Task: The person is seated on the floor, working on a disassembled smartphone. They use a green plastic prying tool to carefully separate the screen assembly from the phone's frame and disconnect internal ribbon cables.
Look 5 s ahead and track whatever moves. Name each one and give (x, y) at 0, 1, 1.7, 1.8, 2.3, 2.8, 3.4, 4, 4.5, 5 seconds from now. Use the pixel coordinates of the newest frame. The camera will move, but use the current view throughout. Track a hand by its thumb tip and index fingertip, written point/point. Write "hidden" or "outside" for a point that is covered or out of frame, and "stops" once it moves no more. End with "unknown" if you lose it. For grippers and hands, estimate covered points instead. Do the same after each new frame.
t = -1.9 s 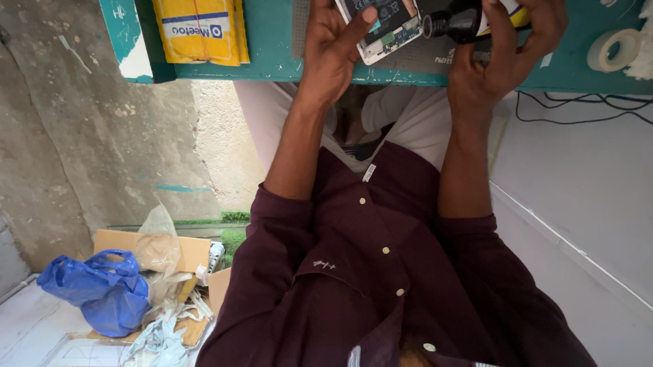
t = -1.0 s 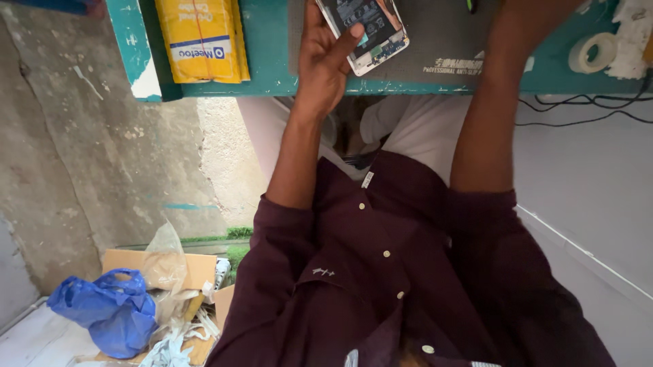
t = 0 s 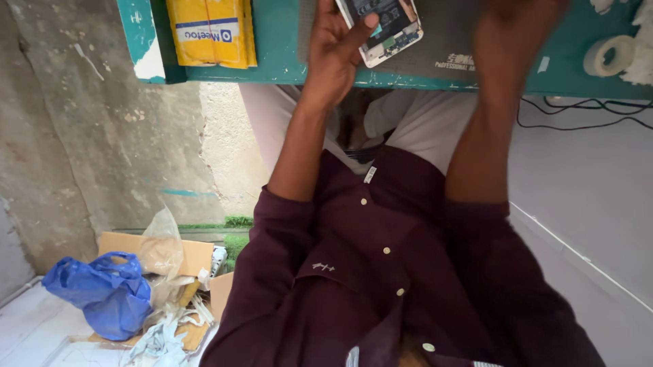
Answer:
opened white smartphone: (380, 20) (385, 26) (379, 23) (381, 23) (383, 13) outside outside outside outside (389, 35)
green and black brush tool: (480, 9) (464, 30) (463, 24) (455, 15) (476, 9) (461, 38) (478, 36) (479, 25) (490, 41) (485, 39)
left hand: (373, 19)/outside (378, 20)/outside (382, 20)/outside (383, 22)/outside (383, 19)/outside (380, 16)/outside (383, 17)/outside (382, 17)/outside (382, 19)/outside (370, 16)/(369, 11)
right hand: outside (410, 41)/(422, 32) (397, 53)/(420, 35) (398, 41)/(425, 23) (396, 45)/(426, 24) (395, 52)/(430, 42) (401, 51)/(435, 45) (405, 52)/(432, 28) (442, 47)/(445, 42) (432, 39)/(450, 42)

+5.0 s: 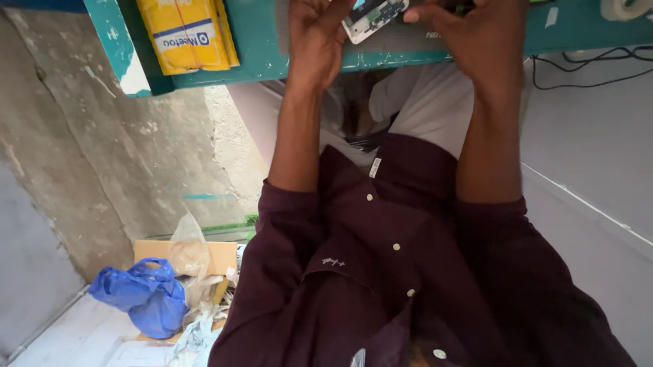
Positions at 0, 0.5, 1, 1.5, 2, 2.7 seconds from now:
opened white smartphone: (372, 14) (370, 10) outside outside outside outside
green and black brush tool: (467, 4) (465, 3) (464, 1) (485, 4) (466, 10) (457, 8)
left hand: outside (350, 1)/outside outside outside outside outside
right hand: (417, 12)/(438, 11) (417, 0)/outside outside outside (403, 26)/(409, 1) (401, 22)/(400, 5)

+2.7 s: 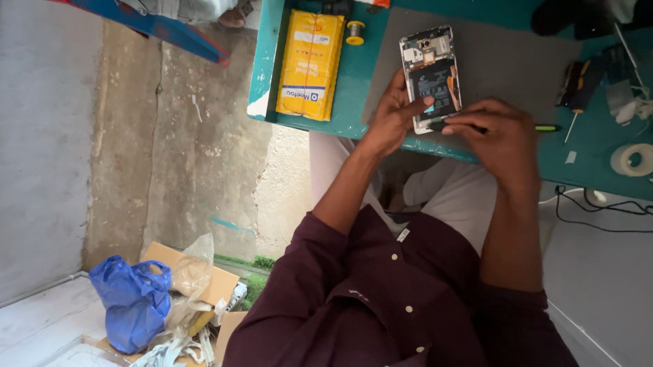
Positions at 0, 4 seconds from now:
green and black brush tool: (494, 127) (533, 78)
right hand: (453, 126)/(455, 115) (481, 97)/(492, 77)

